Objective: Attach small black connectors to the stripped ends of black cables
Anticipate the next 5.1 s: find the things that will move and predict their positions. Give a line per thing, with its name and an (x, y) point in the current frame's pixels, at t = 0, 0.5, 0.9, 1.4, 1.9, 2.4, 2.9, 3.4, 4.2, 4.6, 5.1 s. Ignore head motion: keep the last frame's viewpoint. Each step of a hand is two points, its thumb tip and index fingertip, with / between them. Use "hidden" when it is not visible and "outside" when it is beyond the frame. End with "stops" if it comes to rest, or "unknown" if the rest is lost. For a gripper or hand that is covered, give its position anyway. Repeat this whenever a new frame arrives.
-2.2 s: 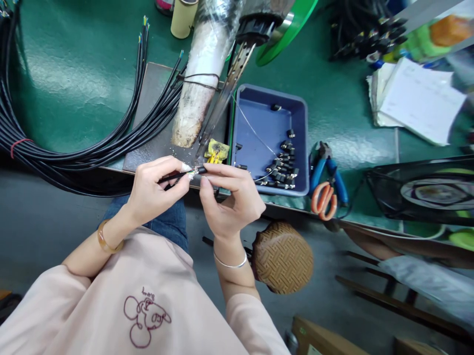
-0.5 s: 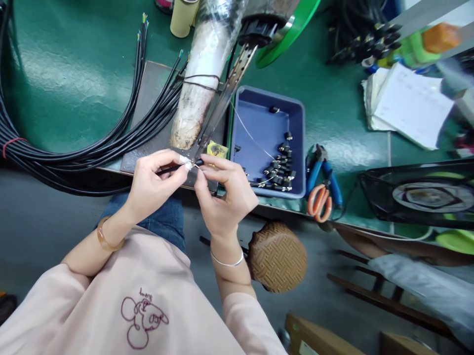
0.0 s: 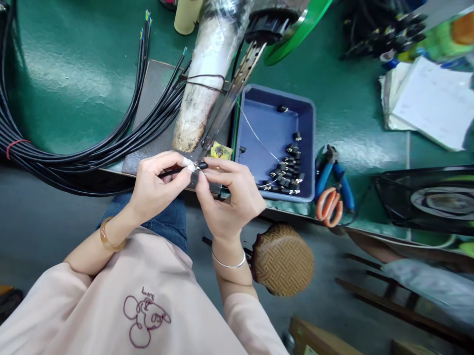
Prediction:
black cable with stripped end: (170, 172) (171, 170) (170, 171) (170, 173) (172, 195) (139, 206) hidden hidden hidden hidden hidden
small black connector: (202, 166) (201, 164) (200, 166) (199, 167) (199, 195) hidden hidden hidden hidden hidden hidden
black cable with stripped end: hidden hidden hidden hidden hidden hidden hidden hidden (102, 167) (191, 206) (172, 188)
small black connector: hidden hidden hidden hidden hidden hidden hidden hidden hidden (238, 209) (215, 179)
thin silver solder wire: (261, 141) (261, 141) (261, 144) (261, 144) (261, 148) (246, 153) (265, 181) (269, 132) (273, 111) (248, 151) (258, 153)
tied bundle of black cables: (61, 166) (61, 166) (61, 166) (61, 166) (61, 166) (61, 166) (48, 163) (28, 168) (16, 179) (41, 177) (41, 177)
left hand: (190, 169)/(188, 177) (189, 169)/(190, 176) (186, 172)/(186, 179) (187, 172)/(187, 180) (187, 198)/(184, 205) (156, 203)/(161, 205) (131, 148)/(114, 127) (99, 168)/(94, 153) (102, 173)/(101, 159) (212, 215)/(214, 214) (196, 194)/(192, 187)
right hand: (200, 173)/(201, 180) (200, 173)/(198, 180) (197, 177)/(197, 186) (196, 178)/(196, 187) (209, 191)/(211, 189) (238, 222)/(247, 215) (215, 212)/(206, 213) (272, 187)/(269, 194) (260, 152)/(271, 166) (238, 190)/(254, 204) (216, 189)/(214, 191)

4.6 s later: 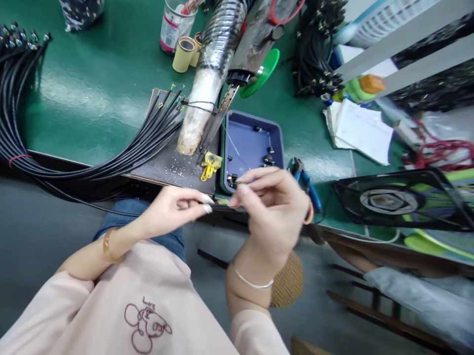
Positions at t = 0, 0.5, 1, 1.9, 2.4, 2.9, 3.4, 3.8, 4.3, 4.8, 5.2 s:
black cable with stripped end: (194, 202) (178, 185) (177, 188) (189, 189) (184, 187) (174, 185) (176, 181) (178, 183) (179, 187) (176, 185) (179, 179)
small black connector: (234, 201) (214, 177) (216, 178) (201, 184) (205, 180) (219, 183) (210, 183) (208, 183) (204, 182) (200, 177) (203, 173)
thin silver solder wire: (238, 154) (246, 156) (248, 157) (246, 159) (245, 162) (246, 162) (245, 161) (248, 163) (247, 162) (245, 160) (247, 155)
left hand: (213, 208)/(214, 209) (200, 189)/(194, 185) (200, 189)/(193, 188) (195, 196)/(192, 200) (205, 190)/(190, 192) (194, 190)/(182, 189) (198, 184)/(184, 186) (201, 187)/(187, 188) (202, 191)/(189, 192) (196, 185)/(187, 188) (199, 177)/(190, 183)
right hand: (233, 185)/(246, 196) (215, 186)/(214, 187) (217, 187)/(215, 188) (205, 195)/(202, 201) (205, 193)/(201, 190) (217, 191)/(219, 195) (211, 194)/(212, 194) (208, 192)/(209, 196) (204, 193)/(206, 195) (203, 189)/(204, 193) (201, 184)/(201, 191)

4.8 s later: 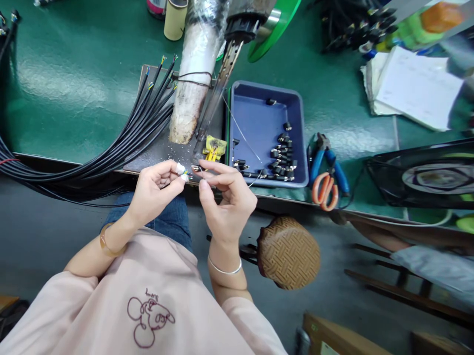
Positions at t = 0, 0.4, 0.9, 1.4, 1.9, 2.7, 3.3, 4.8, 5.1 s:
black cable with stripped end: (170, 180) (173, 173) (173, 167) (173, 170) (173, 172) (174, 168) (173, 176) (168, 174) (169, 174)
small black connector: (196, 169) (199, 164) (199, 156) (197, 160) (197, 162) (197, 158) (196, 169) stops
thin silver solder wire: (249, 146) (250, 140) (250, 136) (250, 137) (248, 139) (249, 137) (248, 140) stops
left hand: (191, 179)/(182, 183) (195, 170)/(185, 177) (190, 164)/(190, 168) (186, 169)/(185, 173) (189, 170)/(186, 175) (189, 167)/(185, 173) (193, 178)/(186, 177) (193, 176)/(182, 179) (194, 175)/(184, 176)
right hand: (201, 183)/(202, 187) (198, 177)/(198, 186) (198, 169)/(197, 177) (198, 172)/(196, 181) (196, 172)/(195, 178) (199, 172)/(197, 181) (200, 175)/(200, 179) (195, 177)/(197, 182) (195, 175)/(197, 180)

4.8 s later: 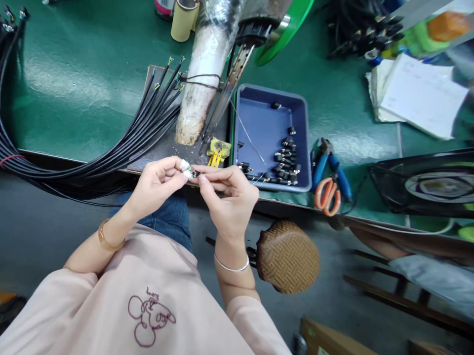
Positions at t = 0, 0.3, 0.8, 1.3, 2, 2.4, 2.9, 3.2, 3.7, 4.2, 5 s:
small black connector: (196, 174) (197, 171) (198, 169) (201, 163) (204, 157) (202, 160) (203, 156) (203, 160) (204, 166) (202, 160) (205, 156)
thin silver solder wire: (251, 143) (252, 144) (254, 143) (256, 141) (259, 137) (262, 138) (260, 138) (260, 140) (258, 142) (259, 142) (262, 143)
left hand: (198, 177)/(187, 180) (199, 176)/(189, 177) (192, 175)/(186, 180) (189, 171)/(187, 176) (192, 166)/(189, 172) (189, 168)/(188, 173) (191, 166)/(192, 169) (192, 170)/(191, 176) (193, 174)/(192, 176) (190, 168)/(185, 172) (193, 164)/(192, 169)
right hand: (199, 178)/(202, 183) (200, 176)/(201, 181) (202, 175)/(200, 179) (203, 172)/(198, 177) (204, 164)/(200, 170) (203, 169)/(197, 178) (204, 163)/(197, 170) (205, 168)/(201, 176) (208, 169)/(208, 175) (200, 169)/(198, 173) (205, 165)/(203, 171)

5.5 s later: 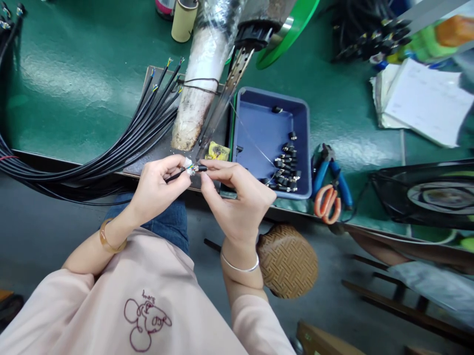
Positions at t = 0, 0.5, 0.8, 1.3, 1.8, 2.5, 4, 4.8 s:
black cable with stripped end: (175, 176) (174, 189) (169, 190) (170, 195) (168, 185) (173, 174) (171, 176) (174, 198)
small black connector: (201, 168) (205, 180) (204, 183) (200, 181) (197, 176) (199, 166) (198, 167) (208, 195)
thin silver solder wire: (256, 146) (252, 152) (246, 150) (246, 153) (242, 152) (248, 147) (252, 148) (236, 148)
left hand: (189, 175)/(186, 180) (190, 188)/(190, 191) (190, 189)/(188, 191) (193, 193)/(186, 196) (190, 184)/(186, 188) (190, 175)/(185, 180) (189, 175)/(184, 182) (189, 201)/(193, 207)
right hand: (204, 174)/(202, 182) (206, 184)/(207, 190) (205, 184)/(213, 194) (201, 181)/(205, 188) (261, 192)/(271, 181) (200, 177)/(199, 185) (200, 176)/(199, 186) (239, 198)/(231, 196)

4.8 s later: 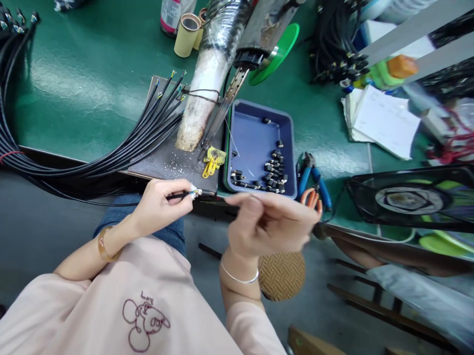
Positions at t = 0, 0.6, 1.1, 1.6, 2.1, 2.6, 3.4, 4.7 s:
black cable with stripped end: (177, 195) (162, 211) (127, 182) (153, 183) (172, 182) (174, 181) (172, 185) (172, 173)
small black connector: (209, 193) (194, 214) (152, 176) (181, 182) (201, 175) (198, 177) (198, 178) (202, 164)
yellow clip with sponge: (213, 161) (209, 155) (227, 156) (214, 161) stops
thin silver solder wire: (236, 150) (252, 143) (252, 143) (252, 143) (248, 161) (246, 154) stops
left hand: (191, 199)/(194, 204) (179, 215)/(178, 220) (147, 185)/(143, 187) (173, 189)/(162, 189) (190, 182)/(184, 187) (191, 179)/(186, 185) (190, 184)/(188, 184) (196, 169)/(192, 167)
right hand: (238, 194)/(230, 193) (203, 162)/(214, 180) (214, 174)/(222, 191) (230, 166)/(229, 171) (207, 182)/(205, 187) (201, 179)/(203, 187) (203, 180)/(202, 185) (201, 172)/(201, 178)

